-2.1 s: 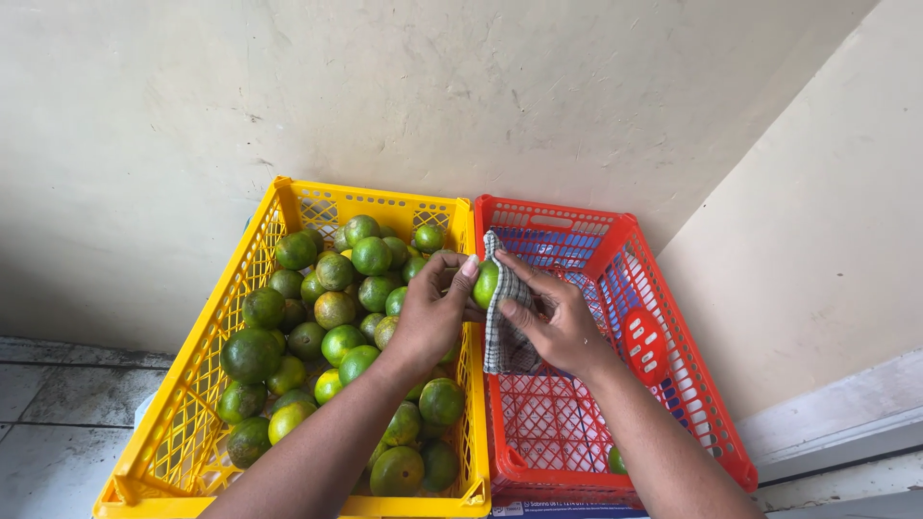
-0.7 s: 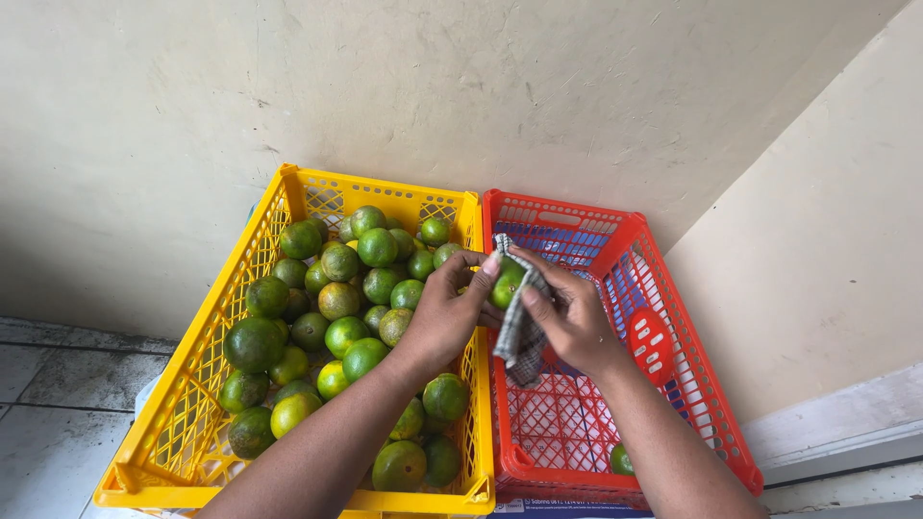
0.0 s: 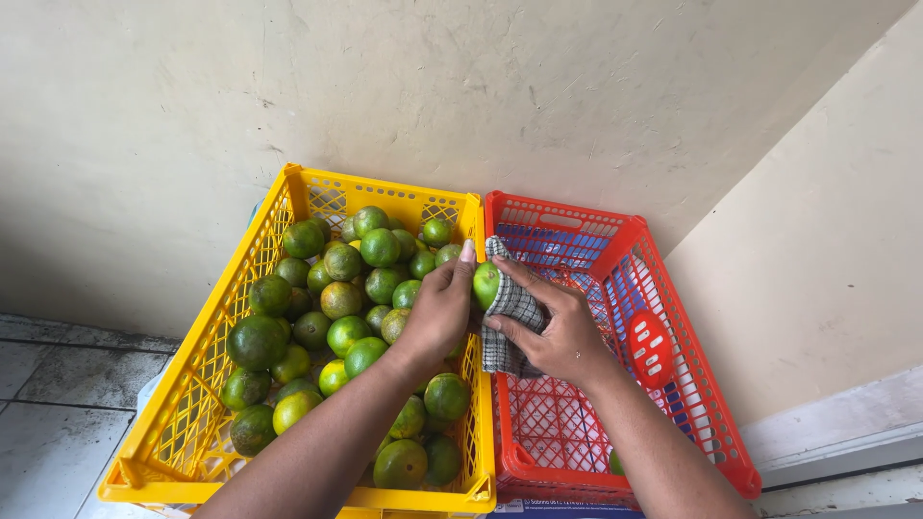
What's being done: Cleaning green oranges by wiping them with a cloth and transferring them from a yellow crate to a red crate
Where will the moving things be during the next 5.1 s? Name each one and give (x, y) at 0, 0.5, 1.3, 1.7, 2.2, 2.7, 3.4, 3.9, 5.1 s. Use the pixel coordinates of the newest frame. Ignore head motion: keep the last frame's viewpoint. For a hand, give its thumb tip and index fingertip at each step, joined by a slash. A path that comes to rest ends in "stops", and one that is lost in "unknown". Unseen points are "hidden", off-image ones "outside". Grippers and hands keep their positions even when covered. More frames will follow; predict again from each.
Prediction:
green orange with yellow patch: (490, 284) (504, 283) (507, 278) (509, 275) (509, 261) (501, 262) (501, 283) (500, 281) (505, 274)
left hand: (476, 241)/(501, 273) (494, 251)/(532, 298) (514, 251)/(534, 281) (484, 258)/(512, 282) (506, 270)/(498, 243) (507, 276)/(504, 236) (493, 261)/(502, 273) (496, 259)/(502, 266) (515, 269)/(516, 260)
right hand: (493, 321)/(495, 258) (499, 322)/(508, 253) (498, 317)/(511, 247) (521, 292)/(520, 246) (515, 293)/(514, 295) (515, 288)/(518, 236) (505, 306)/(503, 259) (508, 300)/(506, 253) (510, 306)/(519, 244)

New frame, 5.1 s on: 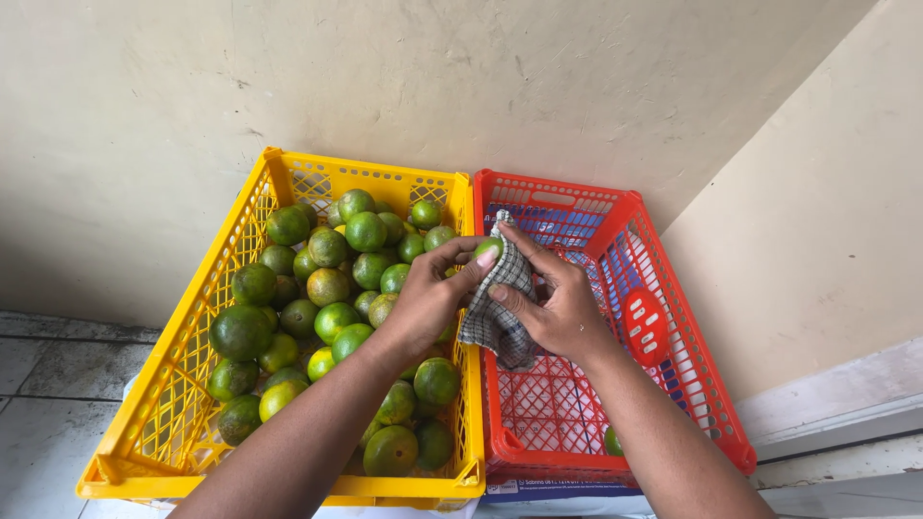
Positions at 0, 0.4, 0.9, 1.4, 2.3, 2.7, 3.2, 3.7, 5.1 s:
left hand: (499, 250)/(501, 241) (468, 245)/(493, 243) (468, 252)/(480, 243) (476, 247)/(486, 253) (497, 263)/(489, 242) (470, 244)/(481, 244) (476, 248)/(482, 245) (468, 254)/(482, 242) (506, 269)/(490, 241)
right hand: (495, 289)/(503, 223) (501, 281)/(497, 232) (505, 269)/(497, 234) (512, 264)/(501, 242) (485, 299)/(496, 229) (508, 275)/(499, 242) (507, 276)/(500, 245) (514, 262)/(497, 231) (523, 261)/(498, 227)

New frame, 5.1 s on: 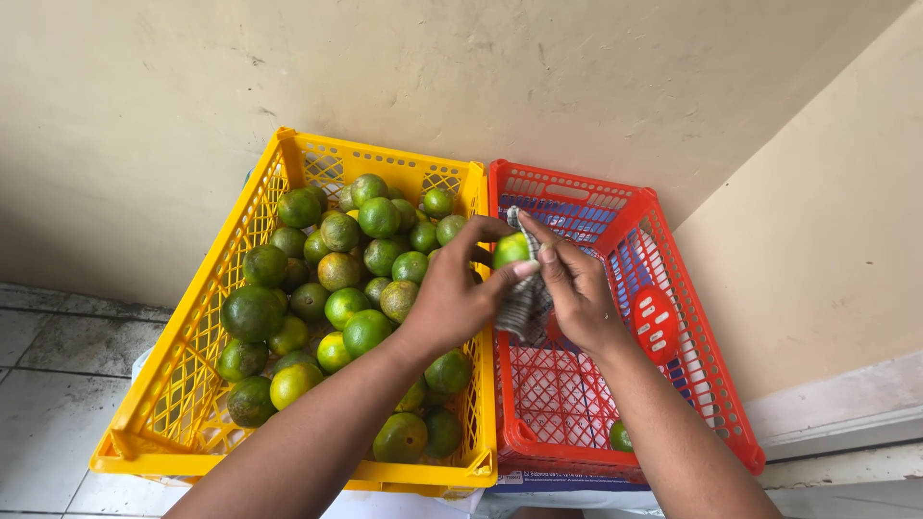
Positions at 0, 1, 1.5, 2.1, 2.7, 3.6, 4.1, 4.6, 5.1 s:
checkered cloth: (525, 296) (521, 299) (528, 300) (522, 297) (514, 301) (507, 303) (508, 296) (512, 301) (515, 291)
green orange with yellow patch: (512, 255) (503, 252) (512, 253) (509, 244) (502, 255) (490, 259) (498, 247) stops
left hand: (527, 260)/(511, 231) (478, 232)/(494, 234) (529, 262)/(519, 236) (523, 248)/(515, 241) (499, 225)/(496, 256) (482, 199)/(511, 226) (487, 221)/(485, 234) (510, 248)/(490, 225) (475, 222)/(494, 247)
right hand: (545, 252)/(520, 217) (526, 265)/(517, 223) (548, 245)/(525, 218) (534, 253)/(524, 214) (509, 282)/(510, 228) (503, 291)/(502, 228) (498, 286)/(505, 215) (507, 281)/(507, 225) (515, 280)/(511, 224)

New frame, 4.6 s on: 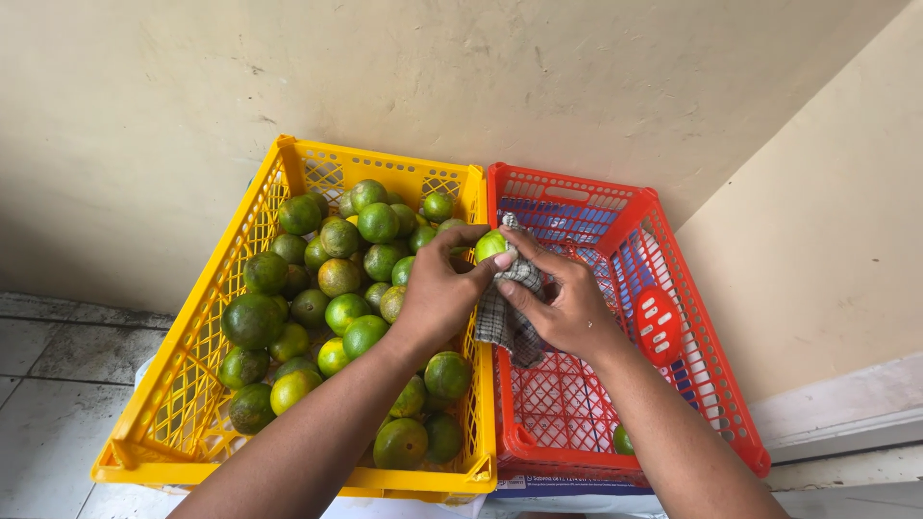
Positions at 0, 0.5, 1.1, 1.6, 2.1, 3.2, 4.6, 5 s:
left hand: (506, 252)/(486, 229) (471, 227)/(491, 252) (500, 234)/(499, 234) (475, 215)/(505, 229) (477, 230)/(501, 235) (513, 253)/(510, 226) (491, 232)/(510, 244) (502, 236)/(503, 230)
right hand: (504, 285)/(503, 229) (512, 284)/(507, 228) (503, 290)/(514, 220) (500, 292)/(512, 223) (500, 288)/(512, 219) (519, 268)/(512, 224) (495, 293)/(508, 222) (514, 278)/(511, 228)

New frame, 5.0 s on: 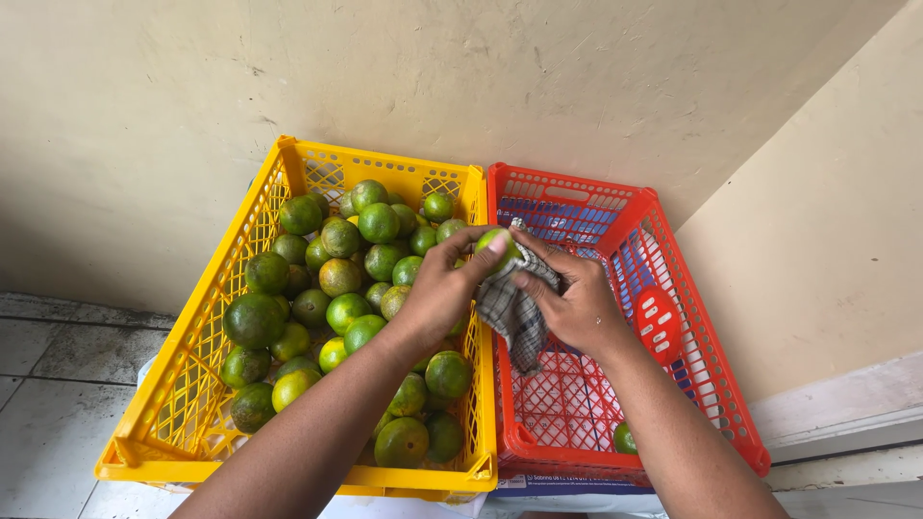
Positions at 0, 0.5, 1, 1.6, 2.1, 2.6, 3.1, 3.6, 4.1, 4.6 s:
checkered cloth: (515, 304) (514, 300) (515, 300) (513, 304) (521, 307) (513, 303) (518, 301) (547, 303) (594, 334) (598, 365)
green orange with yellow patch: (496, 249) (498, 249) (505, 254) (500, 255) (510, 255) (497, 262) (501, 256) (463, 247) (461, 277) hidden
left hand: (502, 235)/(503, 229) (491, 230)/(506, 241) (502, 240)/(506, 236) (488, 227)/(497, 240) (508, 251)/(507, 228) (480, 224)/(509, 246) (507, 241)/(510, 240) (479, 250)/(461, 223) (476, 278)/(466, 266) (484, 265)/(477, 259)
right hand: (515, 277)/(512, 227) (519, 275)/(510, 232) (514, 282)/(516, 228) (512, 289)/(513, 233) (508, 295)/(525, 221) (501, 300)/(512, 227) (511, 292)/(516, 231) (554, 268)/(538, 261) (556, 278)/(559, 275) (552, 348)/(562, 324)

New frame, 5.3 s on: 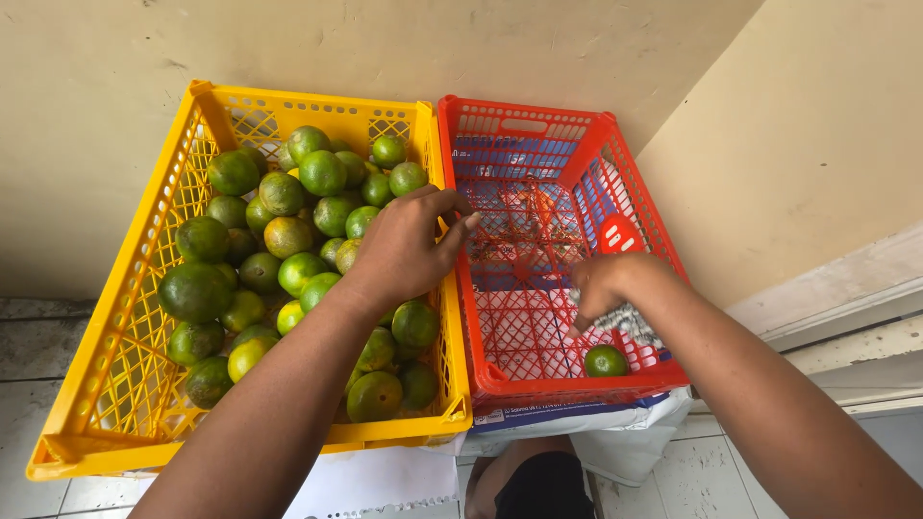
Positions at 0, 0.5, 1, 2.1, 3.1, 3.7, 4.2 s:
checkered cloth: (620, 320) (616, 321) (508, 240) (482, 219) (475, 217) (460, 210) (468, 203)
green orange: (606, 363) (557, 310) (462, 184) (446, 181) (457, 173) (441, 154) (454, 153)
left hand: (468, 219)/(469, 216) (476, 213)/(477, 215) (445, 178)/(456, 173) (449, 173)/(444, 177) (469, 189)/(459, 157) (443, 175)/(410, 142) (451, 174)/(451, 133)
right hand: (572, 334)/(584, 299) (551, 327)/(561, 285) (449, 227)/(456, 169) (479, 210)/(444, 164) (485, 153)/(451, 184) (473, 169)/(460, 131) (475, 180)/(470, 131)

